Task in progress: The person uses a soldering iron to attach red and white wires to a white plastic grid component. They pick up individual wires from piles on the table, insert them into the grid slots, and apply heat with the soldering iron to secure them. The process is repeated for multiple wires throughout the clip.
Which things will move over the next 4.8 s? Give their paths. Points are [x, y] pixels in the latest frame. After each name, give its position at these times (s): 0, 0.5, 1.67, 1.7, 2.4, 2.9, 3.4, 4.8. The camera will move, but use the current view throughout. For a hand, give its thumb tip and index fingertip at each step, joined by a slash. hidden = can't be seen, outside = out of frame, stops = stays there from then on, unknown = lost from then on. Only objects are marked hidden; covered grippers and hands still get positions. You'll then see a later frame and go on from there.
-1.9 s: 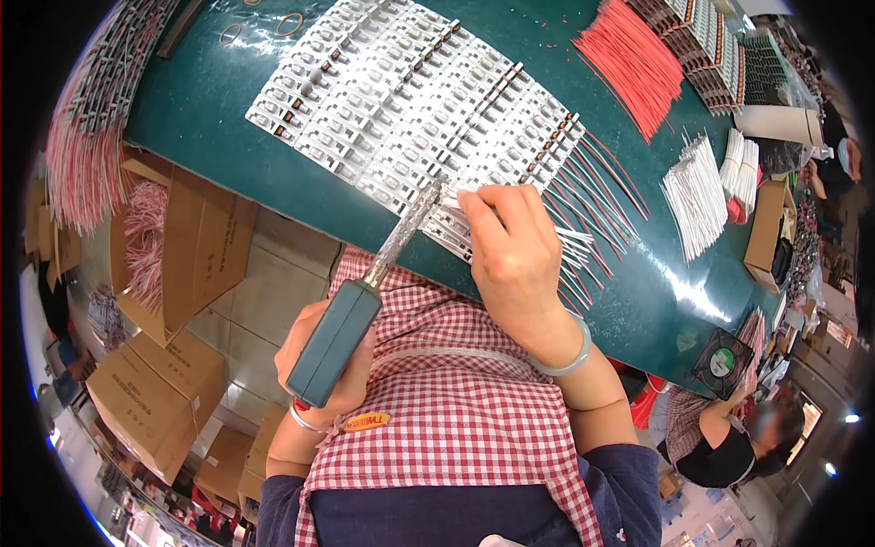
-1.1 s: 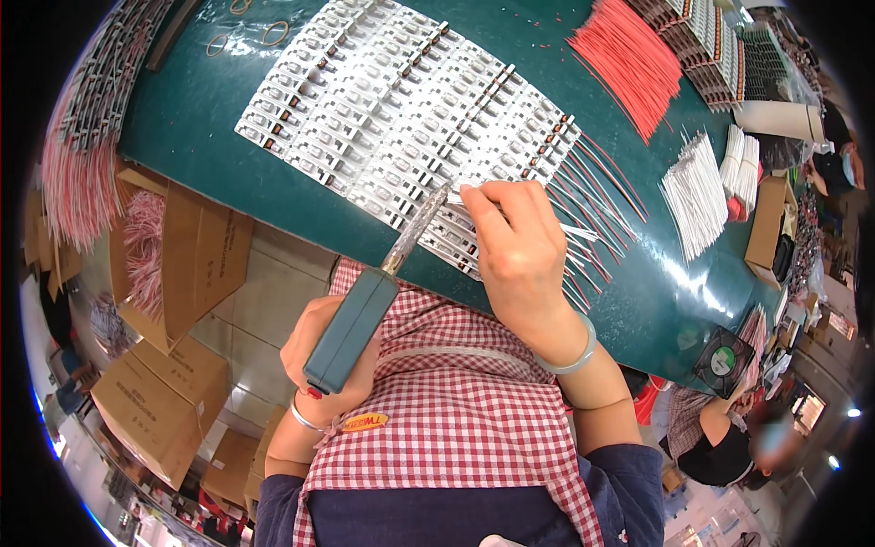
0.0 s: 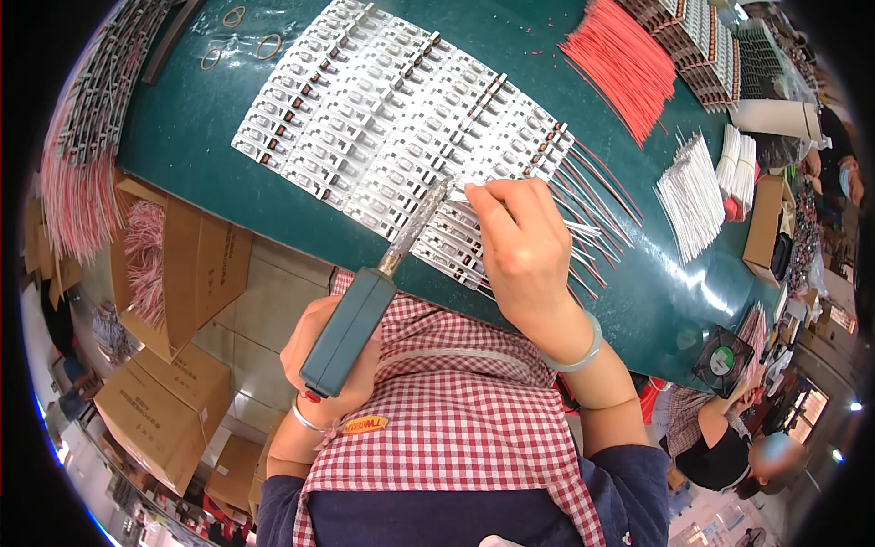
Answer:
dark green soldering gun: [360, 312] [372, 310] [376, 296] [378, 296] [359, 300] [378, 282] [350, 306] [379, 279]
small bunch of white wires: [573, 230] [569, 227] [573, 214] [574, 214] [583, 217] [579, 205] [579, 204] [586, 200]
left hand: [370, 325]/[358, 307] [374, 323]/[365, 304] [377, 311]/[370, 292] [378, 309]/[371, 292] [374, 311]/[360, 291] [379, 306]/[374, 282] [369, 314]/[360, 296] [384, 295]/[380, 276]
right hand: [487, 221]/[480, 189] [480, 220]/[477, 187] [486, 211]/[483, 177] [486, 211]/[483, 177] [498, 202]/[490, 173] [494, 200]/[490, 166] [495, 198]/[490, 166] [503, 188]/[498, 156]

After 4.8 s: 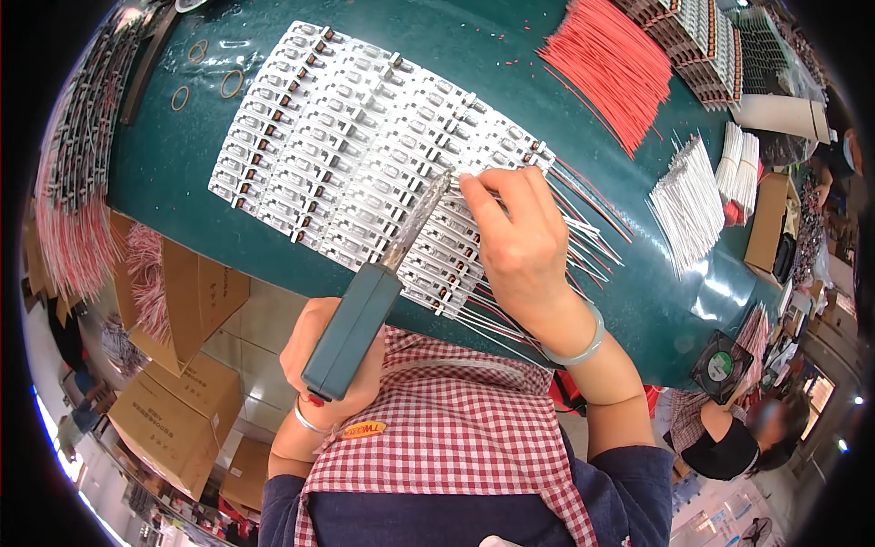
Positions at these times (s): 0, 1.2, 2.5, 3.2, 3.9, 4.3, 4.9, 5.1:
dark green soldering gun: [362, 310] [323, 301] [338, 294] [363, 268] [348, 280] [359, 268] [378, 261] [364, 267]
small bunch of white wires: [569, 223] [569, 223] [576, 209] [583, 197] stops
left hand: [368, 324]/[362, 308] [363, 332]/[335, 294] [366, 316]/[347, 290] [379, 298]/[366, 276] [367, 307]/[353, 283] [373, 300]/[362, 273] [383, 292]/[374, 273] [374, 294]/[368, 274]
right hand: [482, 212]/[474, 180] [479, 216]/[474, 180] [486, 198]/[484, 167] [493, 184]/[489, 154] [492, 187]/[487, 155] [500, 178]/[494, 144] stops

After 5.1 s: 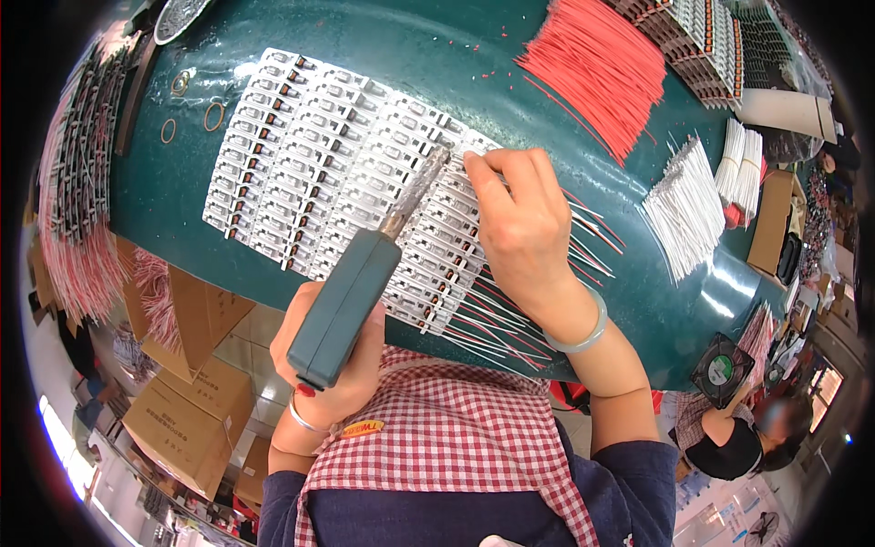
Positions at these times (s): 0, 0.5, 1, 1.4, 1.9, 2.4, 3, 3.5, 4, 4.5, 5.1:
dark green soldering gun: [357, 283] [351, 275] [369, 254] [364, 260] [328, 279] [319, 269] [307, 276] [300, 272] [304, 265] [355, 242] [374, 237]
small bunch of red wires: hidden hidden hidden hidden hidden hidden hidden [640, 58] [635, 88] [587, 186] [583, 185]
left hand: [367, 308]/[360, 291] [365, 305]/[355, 282] [380, 284]/[370, 267] [377, 287]/[367, 270] [365, 313]/[340, 284] [349, 302]/[322, 273] [339, 308]/[309, 280] [334, 304]/[304, 275] [341, 298]/[312, 268] [378, 282]/[357, 256] [386, 272]/[370, 256]
right hand: [484, 189]/[477, 157] [493, 188]/[485, 154] [492, 175]/[485, 145] [490, 178]/[486, 146] [564, 187]/[561, 158] [615, 128]/[624, 103] [607, 57]/[601, 47] [559, 93]/[560, 94] [543, 112]/[536, 106] [504, 165]/[492, 136] [496, 174]/[486, 137]

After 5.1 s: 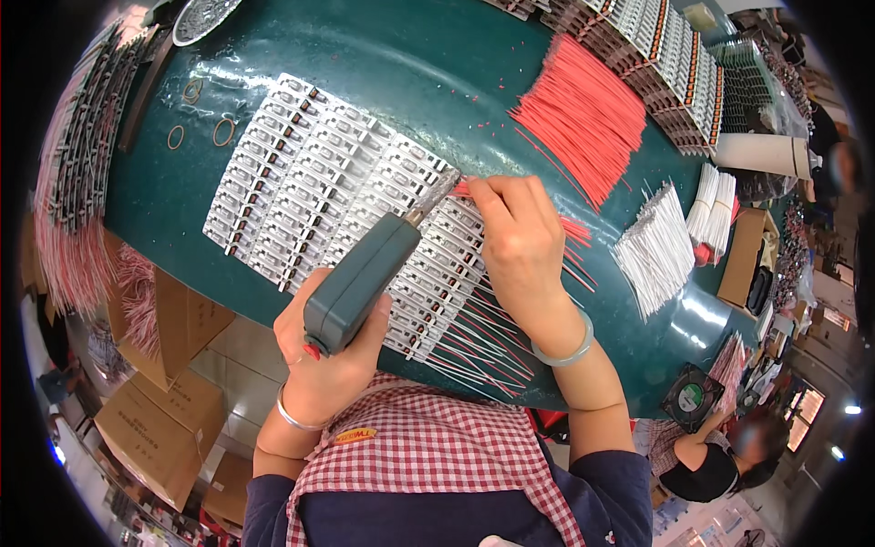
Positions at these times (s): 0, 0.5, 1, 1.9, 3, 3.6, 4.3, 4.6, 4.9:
dark green soldering gun: [372, 267] [312, 268] [372, 266] [286, 259] [364, 284] [341, 296] [358, 298] [341, 304] [337, 306]
small bunch of red wires: [563, 228] [564, 232] [562, 231] [563, 230] [555, 239] [555, 246] [550, 251] stops
left hand: [380, 300]/[368, 284] [358, 317]/[327, 274] [386, 306]/[369, 281] [326, 317]/[297, 255] [376, 322]/[364, 303] [364, 331]/[350, 310] [365, 332]/[356, 312] [360, 339]/[345, 316] [358, 345]/[343, 320]
right hand: [484, 215]/[479, 180] [484, 213]/[479, 180] [484, 212]/[477, 180] [484, 211]/[479, 179] [475, 224]/[472, 195] [472, 234]/[471, 200] unknown

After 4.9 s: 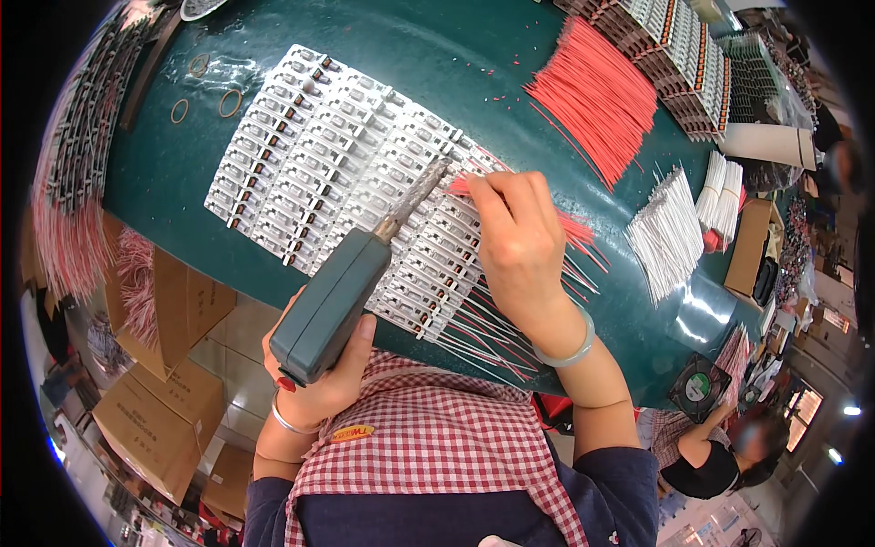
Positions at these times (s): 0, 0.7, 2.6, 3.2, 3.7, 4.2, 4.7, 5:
dark green soldering gun: [344, 283] [360, 288] [337, 298] [355, 299] [334, 306] [345, 311] [347, 310] [332, 314]
small bunch of red wires: [565, 228] [559, 240] [559, 249] [553, 251] [553, 251] [548, 264] stops
left hand: [366, 325]/[350, 298] [368, 323]/[357, 299] [357, 332]/[342, 309] [365, 331]/[354, 311] [356, 342]/[339, 316] [358, 345]/[344, 322] [358, 342]/[346, 323] [351, 347]/[341, 328]
right hand: [483, 213]/[480, 179] [481, 224]/[473, 189] [478, 235]/[471, 200] [474, 235]/[465, 199] [473, 232]/[467, 200] [468, 247]/[460, 210] stops

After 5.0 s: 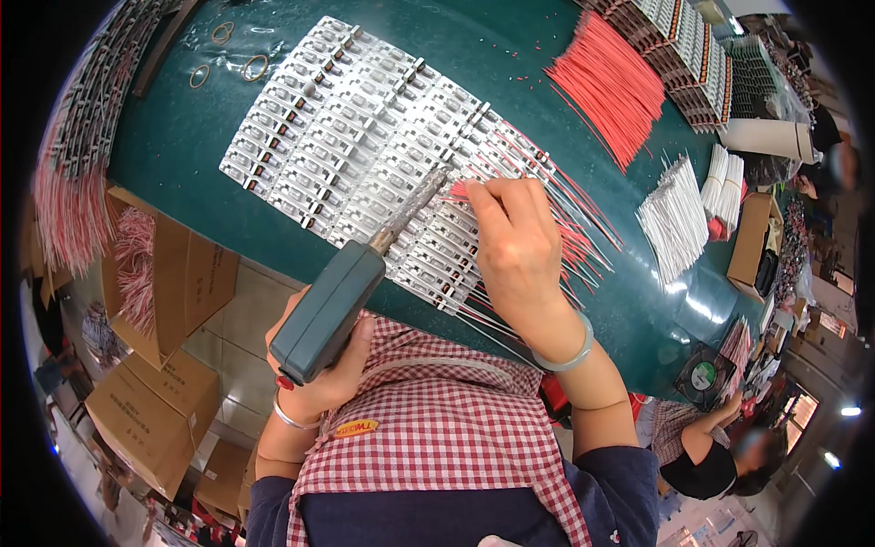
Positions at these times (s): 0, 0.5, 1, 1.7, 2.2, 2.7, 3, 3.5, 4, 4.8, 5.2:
dark green soldering gun: [342, 290] [354, 295] [351, 297] [356, 296] [357, 295] [341, 303] [345, 306] [353, 302] [334, 313] [345, 312] [345, 314]
small bunch of red wires: [563, 242] [562, 250] [558, 254] [557, 253] [557, 251] [560, 252] [552, 261] [548, 258] [550, 259] [541, 268] [540, 269]
left hand: [360, 325]/[350, 304] [363, 329]/[352, 304] [364, 329]/[350, 306] [365, 328]/[353, 308] [364, 327]/[351, 309] [355, 338]/[342, 311] [358, 340]/[346, 316] [360, 339]/[350, 317] [350, 347]/[338, 321] stops
right hand: [481, 219]/[479, 184] [481, 233]/[474, 192] [478, 234]/[470, 196] [476, 231]/[468, 198] [476, 231]/[468, 198] [477, 231]/[472, 200] [472, 238]/[465, 206] [469, 237]/[463, 205] [469, 236]/[464, 204] [459, 247]/[452, 218] [459, 246]/[451, 219]

